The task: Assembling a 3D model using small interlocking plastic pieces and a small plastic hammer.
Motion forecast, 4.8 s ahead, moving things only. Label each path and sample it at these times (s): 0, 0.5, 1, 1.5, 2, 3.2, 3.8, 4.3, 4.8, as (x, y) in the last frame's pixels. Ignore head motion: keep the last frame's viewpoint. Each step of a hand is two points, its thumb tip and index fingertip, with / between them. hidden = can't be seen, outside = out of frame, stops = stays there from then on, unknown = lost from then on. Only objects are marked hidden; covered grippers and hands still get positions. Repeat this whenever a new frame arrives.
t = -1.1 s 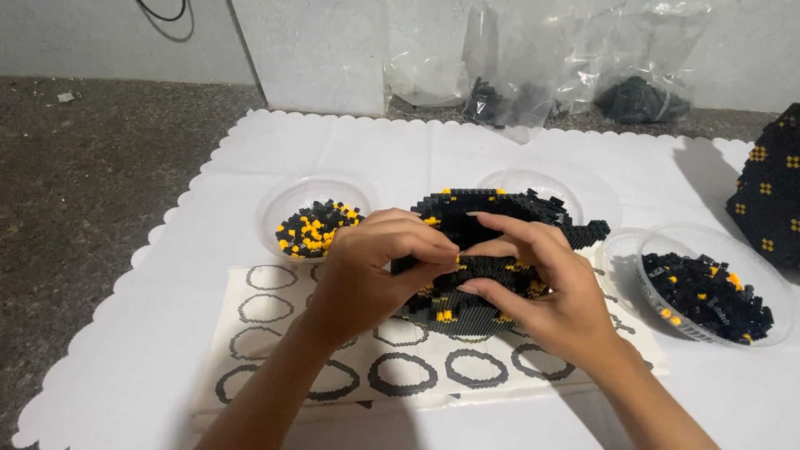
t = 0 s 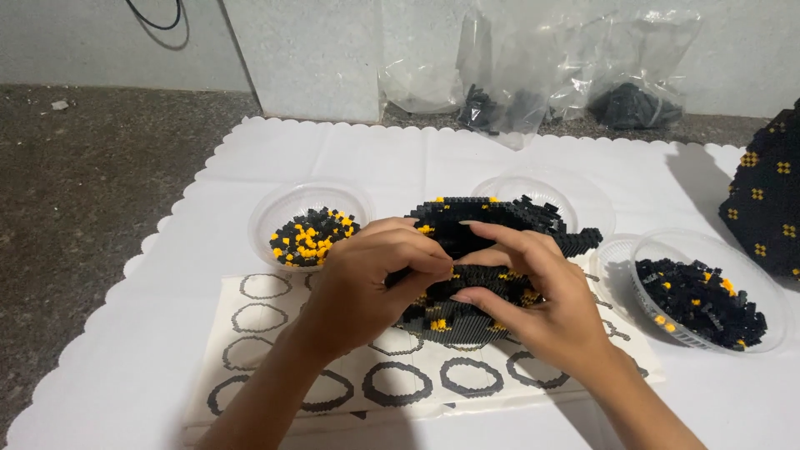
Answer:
small white plastic hammer: hidden hidden hidden hidden hidden (431, 224) (457, 236) (459, 255) (456, 247)
left hand: (447, 272)/(444, 277) (445, 271)/(441, 275) (443, 269)/(441, 274) (440, 264)/(442, 274) (419, 288)/(434, 266) (357, 274)/(401, 247) (375, 290)/(430, 260) (404, 278)/(433, 277) (402, 274)/(431, 240)
right hand: (461, 296)/(473, 225) (462, 296)/(473, 226) (461, 296)/(472, 226) (461, 296)/(471, 226) (465, 299)/(476, 221) (465, 302)/(482, 211) (460, 305)/(492, 242) (462, 300)/(503, 233) (462, 299)/(505, 229)

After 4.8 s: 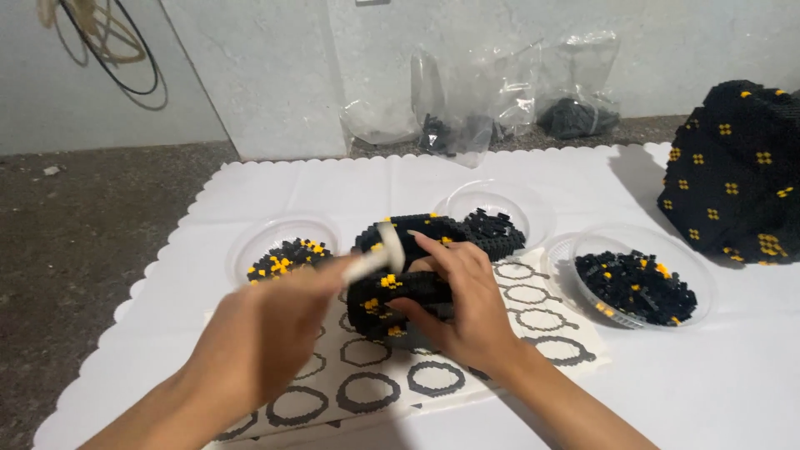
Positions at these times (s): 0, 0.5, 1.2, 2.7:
small white plastic hammer: (378, 257) (371, 263) (398, 273) hidden
left hand: (331, 284)/(360, 254) (317, 300)/(357, 266) (343, 300)/(369, 269) (336, 267)/(336, 252)
right hand: (395, 302)/(418, 239) (393, 304)/(415, 239) (398, 324)/(467, 222) (522, 192)/(513, 213)

